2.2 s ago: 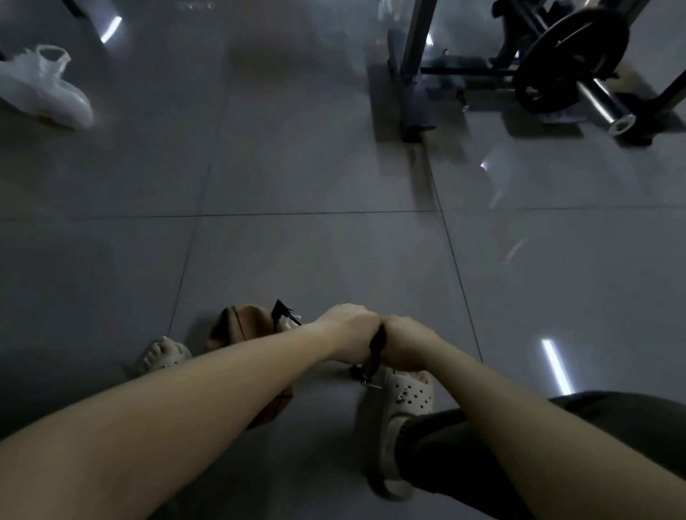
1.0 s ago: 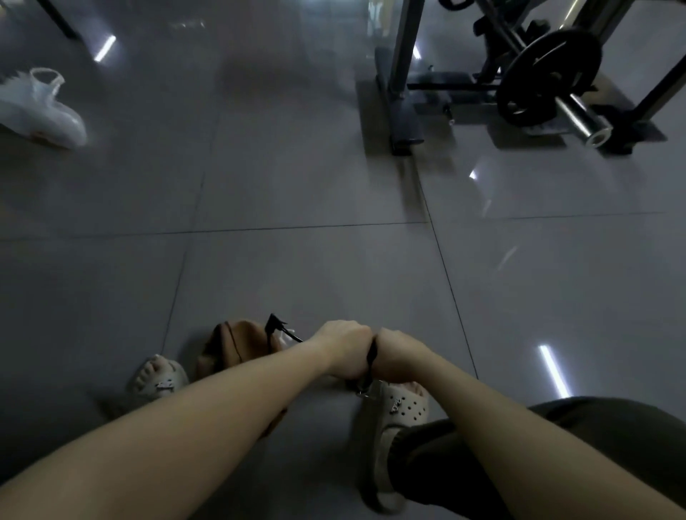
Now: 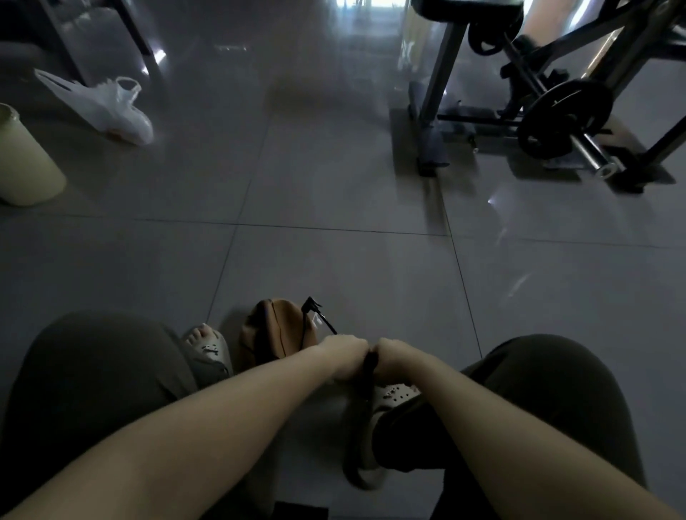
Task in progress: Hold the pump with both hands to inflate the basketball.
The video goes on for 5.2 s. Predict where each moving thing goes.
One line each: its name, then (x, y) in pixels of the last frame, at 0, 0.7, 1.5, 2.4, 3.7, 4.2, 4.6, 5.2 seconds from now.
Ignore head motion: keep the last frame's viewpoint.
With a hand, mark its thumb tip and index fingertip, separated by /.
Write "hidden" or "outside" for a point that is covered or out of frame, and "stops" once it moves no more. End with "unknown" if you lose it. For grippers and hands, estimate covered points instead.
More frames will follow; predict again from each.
black hand air pump with hose: (370, 363) (382, 353) (382, 346) (386, 326) (378, 349) (378, 351) (380, 346) (380, 357)
left hand: (363, 365)/(359, 362) (375, 354)/(371, 348) (373, 348)/(366, 344) (380, 315)/(374, 312) (366, 351)/(359, 351) (372, 363)/(362, 358) (372, 349)/(366, 344) (375, 367)/(367, 360)
right hand: (374, 378)/(380, 370) (385, 361)/(390, 359) (379, 361)/(390, 358) (398, 320)/(406, 318) (381, 363)/(389, 361) (386, 368)/(394, 365) (383, 352)/(393, 353) (382, 368)/(391, 368)

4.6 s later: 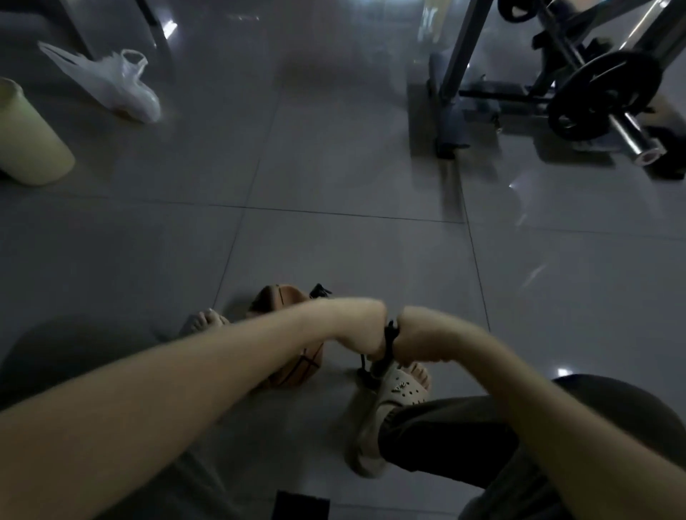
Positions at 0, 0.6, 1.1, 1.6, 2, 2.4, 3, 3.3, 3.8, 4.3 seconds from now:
black hand air pump with hose: (386, 350) (386, 357) (382, 347) (390, 353) (393, 322) (385, 357) (391, 331) (383, 351) (385, 354) (390, 336)
left hand: (378, 352)/(371, 348) (381, 367)/(373, 360) (374, 349)/(364, 347) (382, 357)/(372, 352) (386, 308)/(376, 302) (377, 357)/(367, 355) (383, 322)/(373, 317) (374, 351)/(366, 349) (380, 366)/(370, 357) (380, 332)/(374, 329)
right hand: (389, 356)/(400, 357) (388, 369)/(398, 369) (390, 352)/(399, 350) (391, 359)/(401, 359) (404, 306)/(420, 311) (387, 360)/(400, 361) (409, 324)/(413, 326) (387, 355)/(400, 356) (385, 364)/(395, 362) (402, 338)/(408, 337)

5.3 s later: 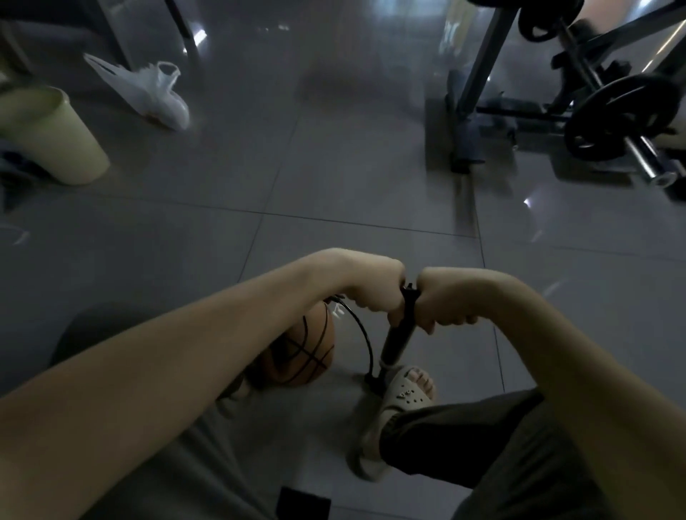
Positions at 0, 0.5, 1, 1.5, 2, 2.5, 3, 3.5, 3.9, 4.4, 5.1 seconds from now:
black hand air pump with hose: (400, 330) (390, 358) (398, 344) (389, 358) (388, 364) (389, 360) (389, 372) (394, 354) stops
left hand: (393, 317)/(386, 313) (380, 367)/(374, 363) (391, 339)/(382, 336) (379, 366)/(371, 361) (380, 371)/(371, 369) (376, 364)/(370, 363) (384, 381)/(374, 376) (387, 346)/(382, 345) (381, 371)/(375, 363) (383, 349)/(377, 347) (387, 361)/(380, 355)
right hand: (416, 323)/(425, 326) (391, 363)/(400, 366) (414, 342)/(417, 342) (389, 364)/(401, 365) (395, 375)/(403, 373) (393, 365)/(402, 366) (390, 378)/(398, 376) (407, 352)/(412, 351) (388, 366)/(398, 366) (406, 355)/(411, 352) (393, 363)/(404, 360)

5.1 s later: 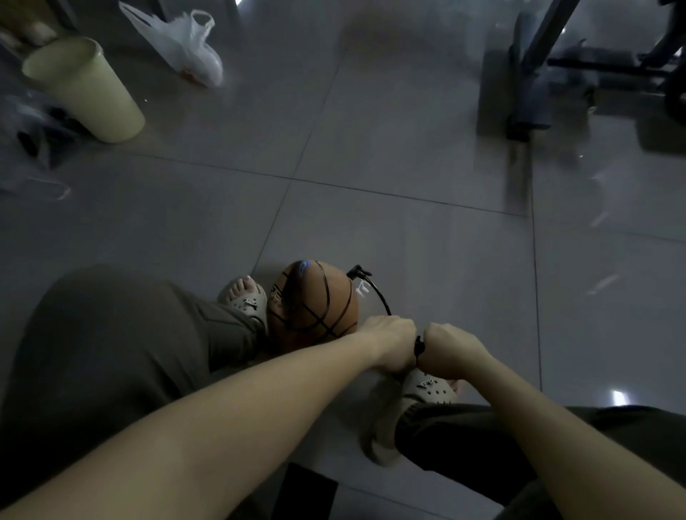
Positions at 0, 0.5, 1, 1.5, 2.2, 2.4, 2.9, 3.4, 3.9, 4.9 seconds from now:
black hand air pump with hose: (418, 350) (424, 345) (411, 356) (411, 364) (416, 353) (417, 352) (423, 345) (406, 368) (418, 359) (408, 365)
left hand: (410, 353)/(403, 345) (417, 331)/(409, 327) (403, 366)/(394, 359) (399, 372)/(392, 372) (407, 359)/(398, 355) (408, 359)/(400, 354) (427, 337)/(417, 323) (394, 363)/(391, 364) (412, 350)/(403, 345) (390, 379)/(386, 377)
right hand: (417, 356)/(429, 354) (452, 344)/(454, 341) (410, 361)/(423, 364) (415, 381)/(425, 380) (419, 363)/(430, 363) (419, 363)/(432, 361) (457, 338)/(459, 338) (409, 368)/(414, 369) (442, 361)/(450, 361) (408, 384)/(420, 380)

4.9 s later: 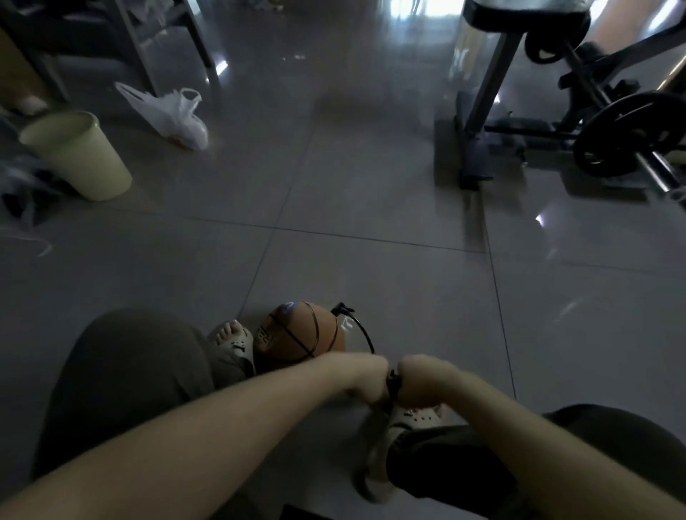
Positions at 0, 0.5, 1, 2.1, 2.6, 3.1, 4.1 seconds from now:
left hand: (378, 400)/(374, 399) (381, 388)/(378, 384) (383, 399)/(375, 397) (394, 402)/(384, 398) (392, 382)/(385, 379) (387, 402)/(379, 398) (380, 408)/(373, 406)
right hand: (394, 402)/(405, 398) (394, 389)/(400, 385) (399, 404)/(406, 401) (406, 405)/(415, 405) (402, 389)/(414, 390) (398, 408)/(411, 409) (392, 410)/(405, 408)

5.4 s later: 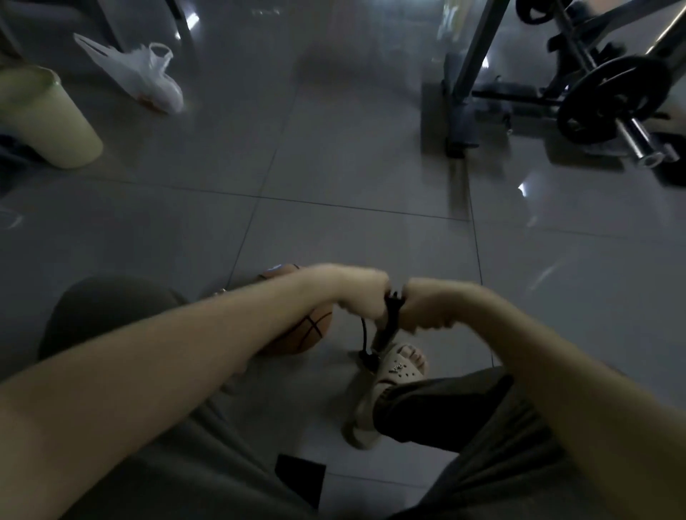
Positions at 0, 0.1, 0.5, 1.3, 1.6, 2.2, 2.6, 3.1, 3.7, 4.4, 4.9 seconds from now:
black hand air pump with hose: (389, 324) (396, 307) (387, 333) (389, 311) (380, 337) (393, 310) (381, 338) (382, 354) (381, 345) (384, 313) (345, 360)
left hand: (381, 323)/(375, 321) (389, 292)/(383, 289) (376, 340)/(371, 335) (384, 297)/(379, 294) (375, 342)/(367, 336) (390, 303)/(378, 295) (372, 341)/(364, 336) (366, 363)/(361, 361) (372, 345)/(366, 340) (375, 303)/(362, 301) (340, 364)/(333, 355)
right hand: (398, 326)/(409, 329) (415, 295)/(419, 299) (389, 343)/(398, 343) (405, 304)/(411, 307) (379, 346)/(390, 345) (406, 312)/(419, 308) (389, 341)/(396, 342) (383, 374)/(393, 369) (383, 350)/(391, 351) (400, 319)/(406, 319) (346, 361)/(355, 362)

